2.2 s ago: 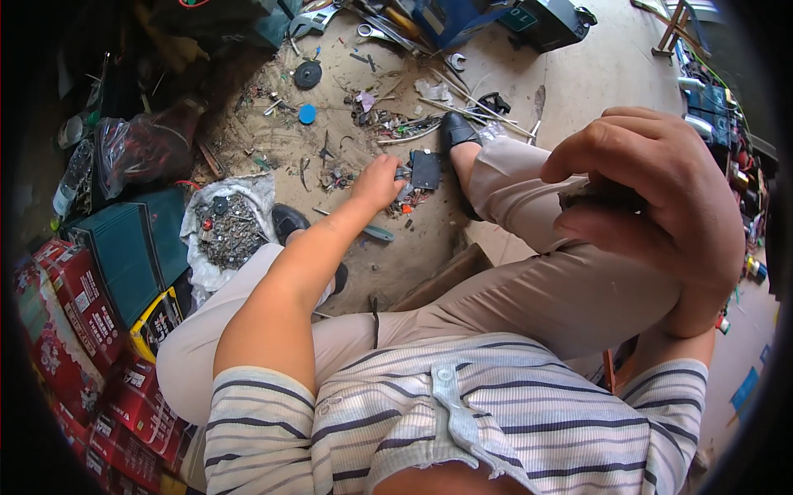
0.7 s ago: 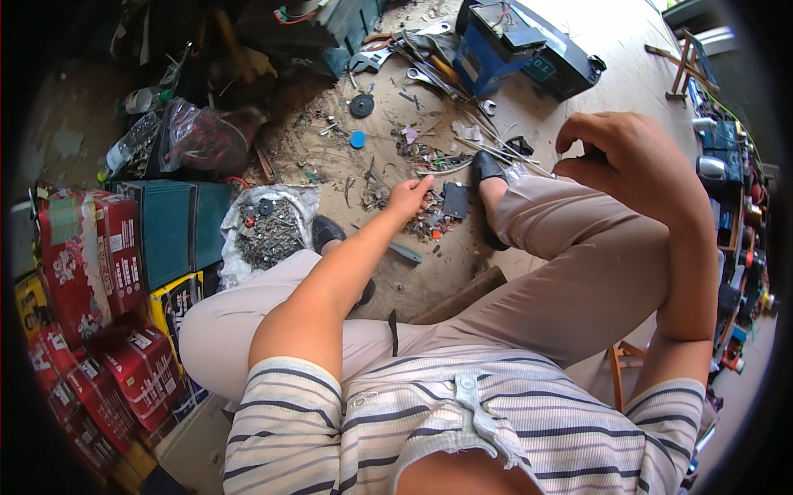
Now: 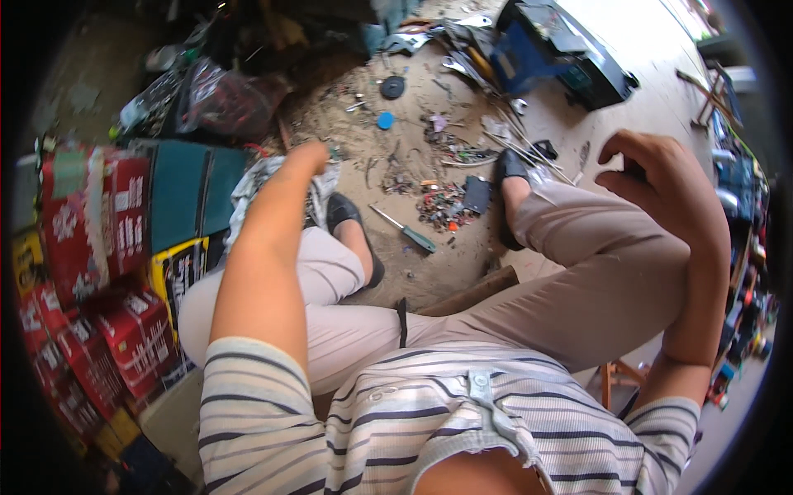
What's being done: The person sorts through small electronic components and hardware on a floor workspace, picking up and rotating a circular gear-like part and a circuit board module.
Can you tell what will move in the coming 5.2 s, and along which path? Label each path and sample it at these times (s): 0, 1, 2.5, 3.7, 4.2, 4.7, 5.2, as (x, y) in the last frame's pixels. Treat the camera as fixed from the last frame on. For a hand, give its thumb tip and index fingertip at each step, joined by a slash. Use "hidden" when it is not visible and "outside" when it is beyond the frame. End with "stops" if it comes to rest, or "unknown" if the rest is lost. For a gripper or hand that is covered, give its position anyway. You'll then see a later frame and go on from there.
dark ring magnet: (634, 167) (658, 195) (671, 206) (634, 178) (625, 179) stops
blue round cap: (385, 120) (385, 120) (385, 120) (389, 108) (394, 115) (403, 107) (430, 131)
left hand: (309, 171)/(311, 167) (429, 221)/(431, 175) (511, 169)/(518, 144) (388, 114)/(382, 107) (388, 119)/(388, 115) (401, 114)/(396, 111) (428, 130)/(427, 118)
right hand: (605, 177)/(614, 162) (634, 207)/(637, 180) (654, 217)/(662, 194) (615, 198)/(626, 170) (606, 206)/(615, 170) (608, 199)/(619, 170) (610, 199)/(618, 171)

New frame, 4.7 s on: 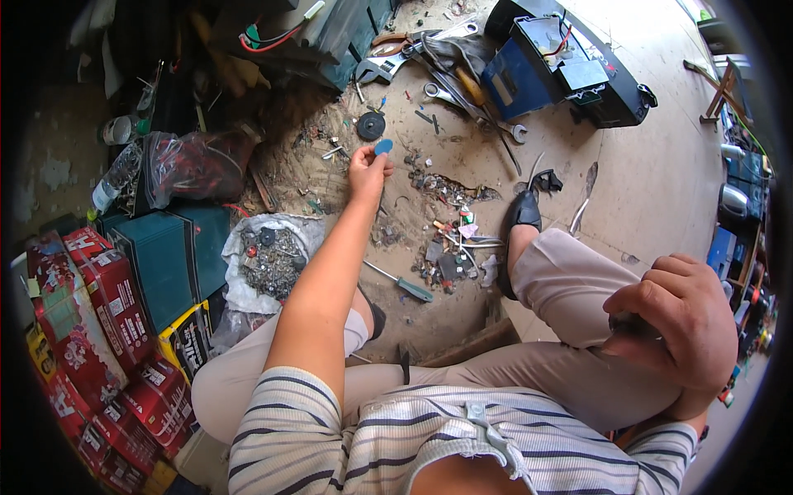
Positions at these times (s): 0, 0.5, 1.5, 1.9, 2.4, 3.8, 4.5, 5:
dark ring magnet: (632, 324) (633, 325) (636, 319) (622, 311) (627, 288) (641, 279) (606, 273) (601, 258)
blue round cap: (383, 147) (416, 173) (483, 229) stops
clear plastic bag of red wires: (196, 166) (196, 166) (196, 166) (196, 166) (199, 165) (238, 220) (83, 150) (127, 123)
left hand: (383, 152)/(376, 148) (415, 167)/(412, 153) (359, 128)/(334, 114) (433, 218)/(434, 185) (176, 169)/(147, 168) (236, 205)/(228, 190) unknown
right hand: (604, 353)/(628, 308) (607, 351)/(628, 309) (605, 343)/(625, 302) (593, 342)/(612, 298) (594, 310)/(606, 282) (612, 301)/(624, 279) (578, 296)/(589, 273) (572, 282)/(583, 263)

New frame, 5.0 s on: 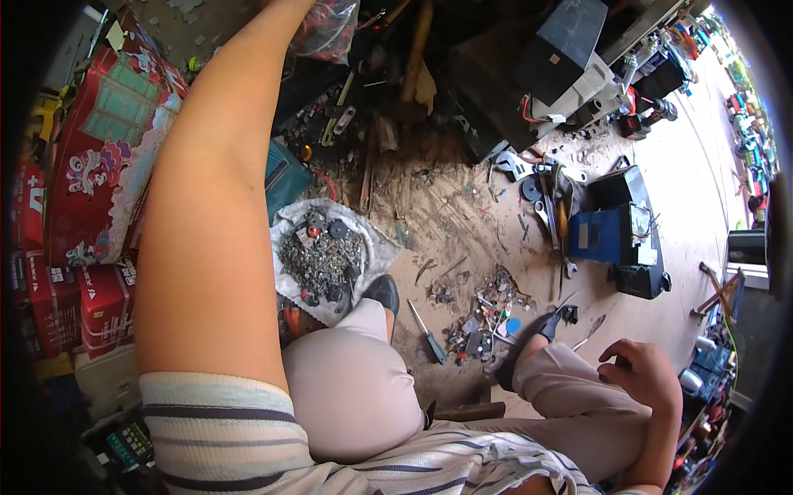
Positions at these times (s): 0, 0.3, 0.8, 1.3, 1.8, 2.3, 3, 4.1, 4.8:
dark ring magnet: (623, 363) (625, 359) (624, 352) (616, 355) (593, 355) (592, 343) (588, 339) (590, 344) (590, 361)
clear plastic bag of red wires: (325, 27) (313, 25) (318, 31) (281, 41) (306, 28) stops
black and silver oblong part: (343, 121) (343, 121) (343, 121) (343, 121) (343, 121) (343, 121) (345, 121) hidden (308, 251)
left hand: outside outside outside (340, 35)/(333, 27) (333, 157)/(337, 149) (335, 149)/(335, 144) (354, 141)/(345, 131) (354, 128)/(348, 117) (306, 267)/(312, 251)
right hand: (603, 372)/(610, 364) (607, 367)/(612, 359) (605, 360)/(611, 352) (609, 351)/(612, 346) (589, 349)/(593, 344) (585, 338)/(589, 335) (582, 333)/(586, 331) (586, 337)/(589, 335) (590, 352)/(591, 348)

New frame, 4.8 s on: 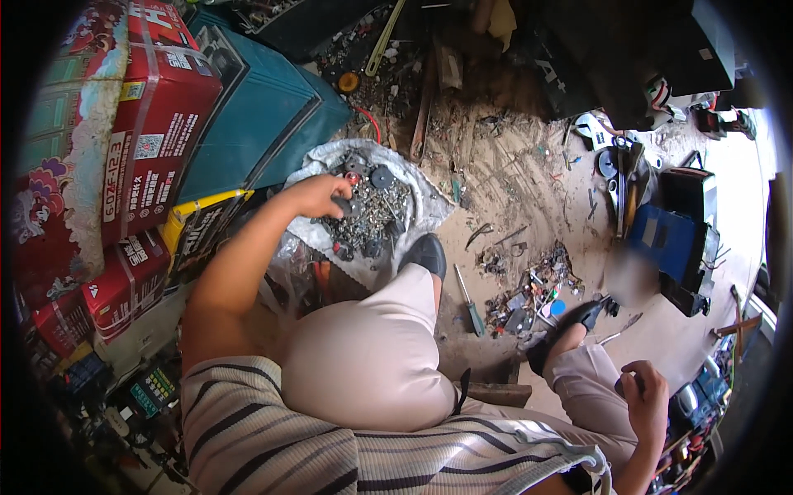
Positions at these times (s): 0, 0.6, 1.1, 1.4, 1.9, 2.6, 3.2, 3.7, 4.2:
black wheel with orange center: (348, 82) (348, 82) (355, 85) (359, 87) (366, 91) (382, 113) (325, 193) hidden hidden
left hand: (339, 220)/(346, 200) (373, 115)/(375, 106) (364, 69)/(347, 55) (396, 90)/(387, 82) (382, 102)/(366, 91) (396, 122)/(384, 120) (333, 213)/(326, 177) (360, 90)/(353, 83) (357, 81)/(343, 66)

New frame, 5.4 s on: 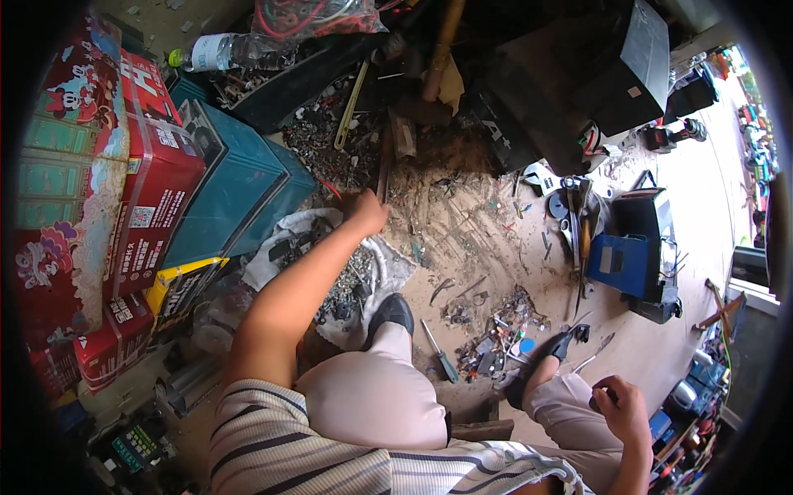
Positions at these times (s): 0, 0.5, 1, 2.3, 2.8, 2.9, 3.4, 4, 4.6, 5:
dark ring magnet: (602, 401) (600, 400) (600, 400) (603, 402) (603, 400) (603, 398) (599, 397) (598, 402) (594, 409) (536, 343)
rusty metal bar: (384, 167) (457, 179) (422, 159) hidden hidden hidden hidden hidden hidden hidden
left hand: (387, 208)/(373, 199) (480, 196)/(475, 206) (428, 177)/(428, 186) outside (416, 173)/(409, 159) (411, 171)/(405, 160) (437, 184)/(425, 185) (401, 271)/(407, 269) (310, 350)/(307, 347) (479, 314)/(483, 311)
right hand: (598, 394)/(601, 392) (596, 395)/(599, 392) (594, 396)/(597, 391) (589, 404)/(596, 397) (592, 400)/(597, 394) (593, 398)/(598, 392) (592, 395)/(595, 391) (594, 399)/(594, 396) (594, 398)/(595, 395) (528, 359)/(535, 331)

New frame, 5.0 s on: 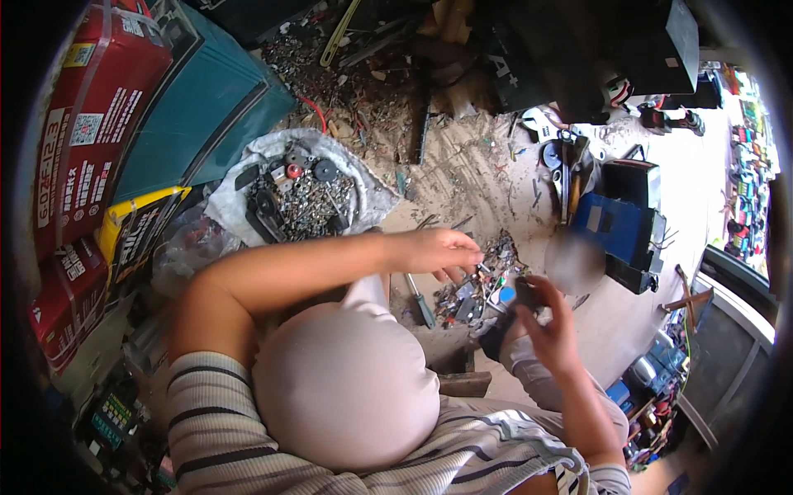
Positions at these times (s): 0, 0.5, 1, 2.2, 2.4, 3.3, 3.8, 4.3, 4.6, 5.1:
dark ring magnet: (530, 293) (371, 224) (392, 217) (421, 123) (434, 115) (407, 125) (376, 72) (395, 124) (395, 127) (398, 104)
black corrugated hose: (419, 131) (424, 111) (444, 144) (540, 172) stops
left hand: (475, 256)/(474, 253) (378, 205)/(383, 199) (405, 224)/(401, 204) (424, 145)/(417, 103) (434, 131)/(430, 94) (404, 135)/(399, 101) (381, 82)/(369, 51) (391, 134)/(384, 100) (395, 141)/(387, 103) (401, 118)/(395, 85)
right hand: (520, 310)/(530, 281) (416, 149)/(438, 148) (460, 218)/(471, 217) (566, 293)/(570, 280) (576, 344)/(578, 330) (558, 341)/(559, 328) (552, 341)/(553, 328) (545, 343)/(545, 329) stops

